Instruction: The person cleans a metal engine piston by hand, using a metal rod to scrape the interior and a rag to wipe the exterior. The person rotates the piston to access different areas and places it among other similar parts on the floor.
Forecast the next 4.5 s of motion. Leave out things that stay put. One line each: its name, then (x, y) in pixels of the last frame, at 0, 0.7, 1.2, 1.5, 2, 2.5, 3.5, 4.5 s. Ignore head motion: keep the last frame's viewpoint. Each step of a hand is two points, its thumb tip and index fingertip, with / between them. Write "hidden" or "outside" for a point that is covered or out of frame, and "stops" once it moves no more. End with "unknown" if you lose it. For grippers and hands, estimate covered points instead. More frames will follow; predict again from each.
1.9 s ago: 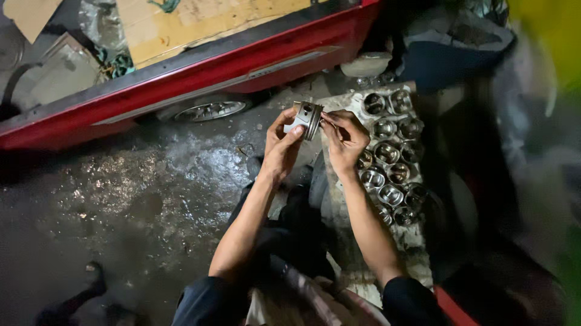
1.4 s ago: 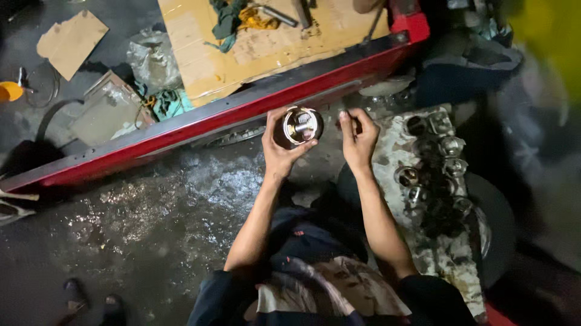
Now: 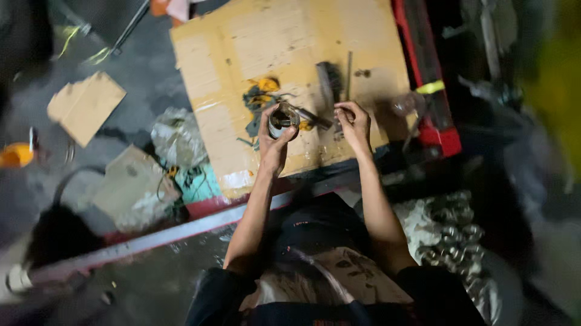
silver engine piston: (283, 120) (315, 126) (319, 122) (320, 118) (315, 129) (317, 144) (321, 155) (300, 131)
long thin metal rod: (349, 80) (349, 80) (353, 105) (368, 110) (421, 165) (417, 196) (377, 220) (327, 165)
left hand: (295, 131)/(280, 109) (318, 145)/(310, 111) (300, 128)/(320, 106) (298, 120)/(320, 101) (299, 136)/(312, 109) (313, 159)/(318, 122) (336, 168)/(321, 135) (316, 136)/(297, 114)
right hand: (338, 110)/(336, 106) (338, 108)/(369, 94) (332, 121)/(345, 118) (348, 125)/(343, 123) (370, 141)/(382, 136) (364, 152)/(371, 139) (339, 157)/(351, 144) (320, 132)/(319, 117)

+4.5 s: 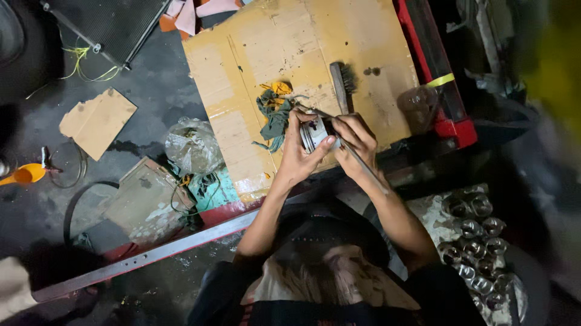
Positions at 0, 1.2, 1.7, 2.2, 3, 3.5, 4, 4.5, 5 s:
silver engine piston: (318, 135) (320, 142) (331, 148) (344, 161) (337, 149) (339, 152) (335, 155) (334, 153) (320, 148)
long thin metal rod: (359, 161) (414, 157) (413, 189) (382, 199) (367, 186) (368, 180) (360, 199) (363, 196) (443, 166)
left hand: (334, 139)/(313, 119) (312, 136)/(320, 126) (314, 140)/(329, 128) (343, 164)/(338, 143) (339, 150)/(330, 127) (341, 150)/(330, 125) (334, 154)/(326, 127) (337, 157)/(326, 131) (297, 129)/(320, 129)
right hand: (336, 135)/(336, 120) (368, 120)/(375, 114) (363, 153)/(371, 146) (358, 157)/(361, 149) (354, 156)/(354, 139) (345, 151)/(346, 141) (343, 154)/(348, 143) (344, 149)/(350, 139) (385, 129)/(393, 121)

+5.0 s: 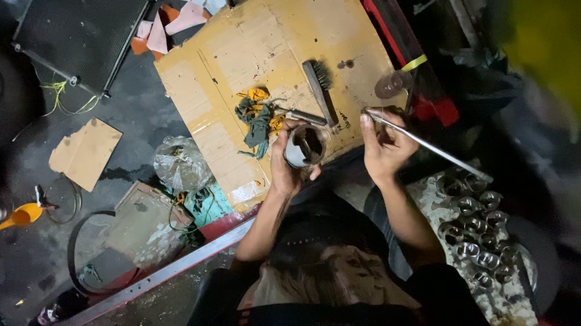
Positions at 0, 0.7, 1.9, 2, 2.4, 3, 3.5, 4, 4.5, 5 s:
silver engine piston: (304, 146) (312, 153) (311, 150) (309, 149) (311, 148) (308, 145) (297, 142) (294, 142) (270, 136) (247, 137)
long thin metal rod: (428, 146) (400, 160) (356, 173) (352, 169) (348, 169) (339, 156) (412, 133) (395, 134) (361, 106) (332, 102)
left hand: (278, 131)/(302, 126) (299, 154)/(302, 136) (303, 149)/(301, 135) (300, 146)/(299, 133) (301, 143)/(302, 132) (293, 137)/(301, 133) (273, 133)/(291, 126) (271, 138)/(290, 126) (248, 137)/(269, 125) (223, 134)/(238, 114)
right hand: (366, 117)/(373, 109) (338, 145)/(345, 134) (329, 137)/(329, 131) (326, 141)/(326, 133) (331, 136)/(329, 129) (323, 132)/(324, 129) (352, 127)/(359, 114) (332, 135)/(338, 126) (310, 132)/(313, 124) (292, 140)/(289, 132)

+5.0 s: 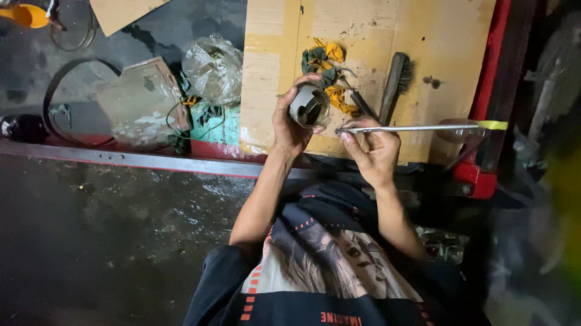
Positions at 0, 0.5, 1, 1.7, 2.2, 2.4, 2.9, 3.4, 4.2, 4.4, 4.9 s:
silver engine piston: (310, 106) (312, 103) (305, 111) (309, 111) (308, 112) (310, 110) (303, 113) (303, 124) (306, 123) (306, 121) (307, 118)
long thin metal rod: (409, 128) (391, 124) (362, 139) (322, 110) (322, 102) (313, 118) (393, 126) (375, 150) (350, 121) (346, 122) (368, 128)
left hand: (292, 88)/(316, 78) (293, 96)/(322, 81) (286, 93)/(311, 88) (286, 89)/(318, 93) (285, 94)/(316, 94) (284, 96)/(315, 93) (287, 86)/(314, 89) (282, 102)/(306, 106) (282, 101)/(310, 105) (280, 99)/(309, 103) (288, 101)/(311, 98)
right hand: (346, 135)/(349, 126) (333, 133)/(334, 124) (320, 136)/(323, 129) (310, 130)/(313, 125) (305, 134)/(307, 129) (309, 130)/(313, 127) (332, 142)/(333, 130) (318, 148)/(319, 138) (309, 143)/(313, 141) (311, 140)/(317, 138) (315, 146)/(318, 135)

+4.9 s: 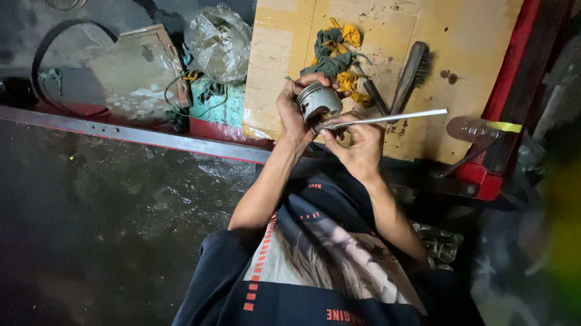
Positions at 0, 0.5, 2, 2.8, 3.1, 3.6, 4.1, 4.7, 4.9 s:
long thin metal rod: (383, 119) (398, 133) (347, 120) (353, 108) (347, 104) (342, 110) (349, 112) (354, 117) (360, 114)
left hand: (299, 82)/(325, 81) (292, 88)/(321, 89) (299, 82)/(322, 78) (301, 78)/(323, 72) (301, 74)/(324, 70) (301, 73)/(324, 69) (306, 78)/(328, 73) stops
right hand: (325, 133)/(329, 122) (338, 129)/(340, 122) (328, 120)/(322, 118) (324, 118)/(320, 116) (327, 115)/(321, 112) (332, 110)/(325, 106) (327, 119)/(318, 119) (326, 120)/(322, 119) (334, 114)/(332, 110)

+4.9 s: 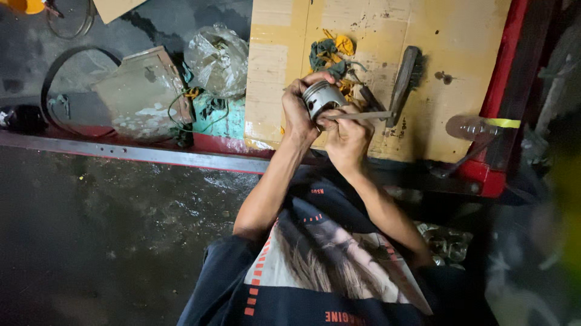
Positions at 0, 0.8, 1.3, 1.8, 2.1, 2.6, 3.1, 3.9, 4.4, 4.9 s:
silver engine piston: (323, 101) (313, 108) (320, 110) (329, 114) (325, 113) (331, 115) (336, 124) (334, 117) (326, 107) (326, 108)
long thin metal rod: (358, 116) (415, 140) (380, 113) (417, 106) (439, 122) (460, 131) (420, 138) (393, 143) (365, 125) (365, 151)
left hand: (304, 85)/(326, 79) (296, 86)/(310, 91) (299, 93)/(315, 95) (311, 86)/(337, 91) (302, 90)/(330, 96) (310, 93)/(332, 100) (327, 123)/(330, 100) (322, 111)/(325, 95) (306, 95)/(322, 88) (304, 97)/(320, 89)
right hand: (332, 118)/(330, 114) (348, 137)/(348, 129) (332, 138)/(331, 132) (356, 124)/(360, 116) (371, 122)/(372, 111) (386, 124)/(393, 114) (362, 118)/(370, 111) (357, 109)/(361, 103) (341, 104)/(345, 98) (342, 109)/(351, 111)

